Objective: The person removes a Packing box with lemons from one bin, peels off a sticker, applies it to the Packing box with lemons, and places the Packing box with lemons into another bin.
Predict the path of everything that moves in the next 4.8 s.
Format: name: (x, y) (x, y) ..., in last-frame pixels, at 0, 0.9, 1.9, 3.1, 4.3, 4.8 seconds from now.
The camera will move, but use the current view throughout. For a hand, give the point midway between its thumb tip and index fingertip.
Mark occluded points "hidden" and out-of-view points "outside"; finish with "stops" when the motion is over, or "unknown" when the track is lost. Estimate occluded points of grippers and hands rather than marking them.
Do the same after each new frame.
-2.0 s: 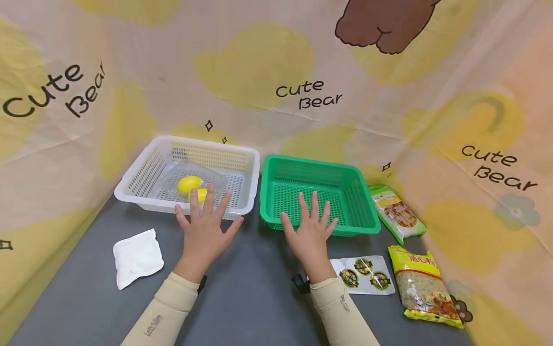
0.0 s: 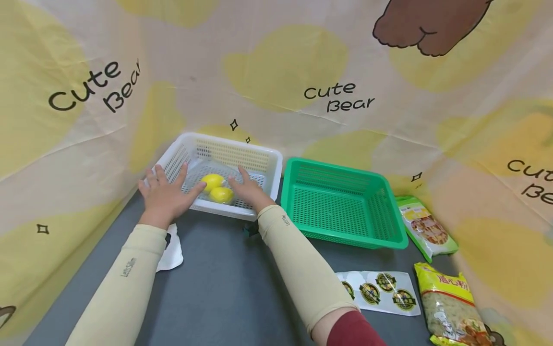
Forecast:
clear plastic box with lemons: (218, 185) (221, 186) (230, 165) (277, 263) (254, 262) (253, 261)
right hand: (230, 170) (234, 171) (255, 155) (311, 242) (282, 243) (280, 243)

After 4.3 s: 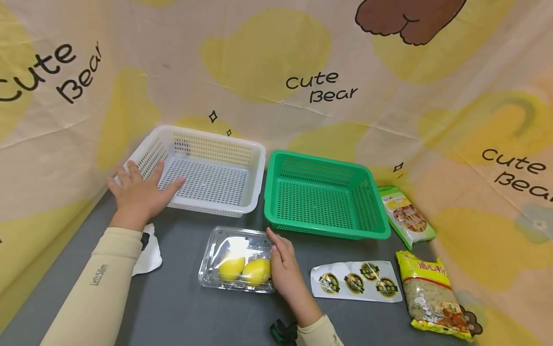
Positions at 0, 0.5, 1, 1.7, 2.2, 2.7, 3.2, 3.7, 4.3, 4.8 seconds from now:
right hand: (267, 238) (265, 239) (266, 239) (336, 273) (331, 280) (331, 285) (336, 282) (335, 283) (340, 281) (335, 281)

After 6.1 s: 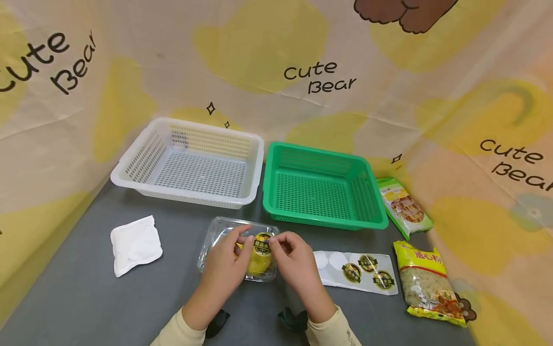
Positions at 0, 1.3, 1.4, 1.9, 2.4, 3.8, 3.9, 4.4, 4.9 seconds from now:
clear plastic box with lemons: (239, 248) (239, 248) (239, 248) (239, 248) (240, 249) (251, 250) (251, 249) (264, 228) (299, 179)
round black and gold sticker: (263, 244) (245, 247) (245, 247) (245, 247) (245, 247) (254, 250) (255, 249) (268, 228) (304, 177)
left hand: (250, 234) (229, 234) (228, 233) (220, 229) (217, 233) (225, 232) (225, 231) (234, 209) (274, 158)
right hand: (267, 244) (248, 244) (248, 245) (249, 244) (255, 242) unknown

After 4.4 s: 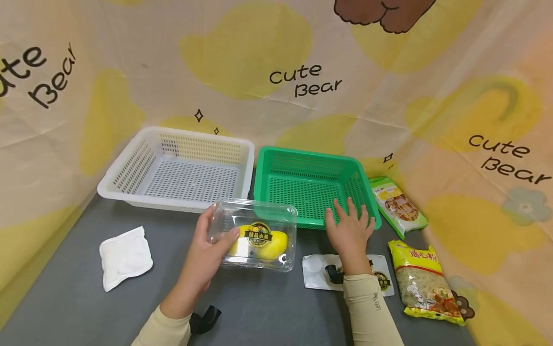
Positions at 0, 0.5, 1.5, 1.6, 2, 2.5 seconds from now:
clear plastic box with lemons: (254, 235) (288, 183) (301, 194) stops
round black and gold sticker: (258, 235) (293, 181) (306, 187) stops
left hand: (224, 216) (262, 163) (284, 170) (286, 170) (289, 158) (256, 150)

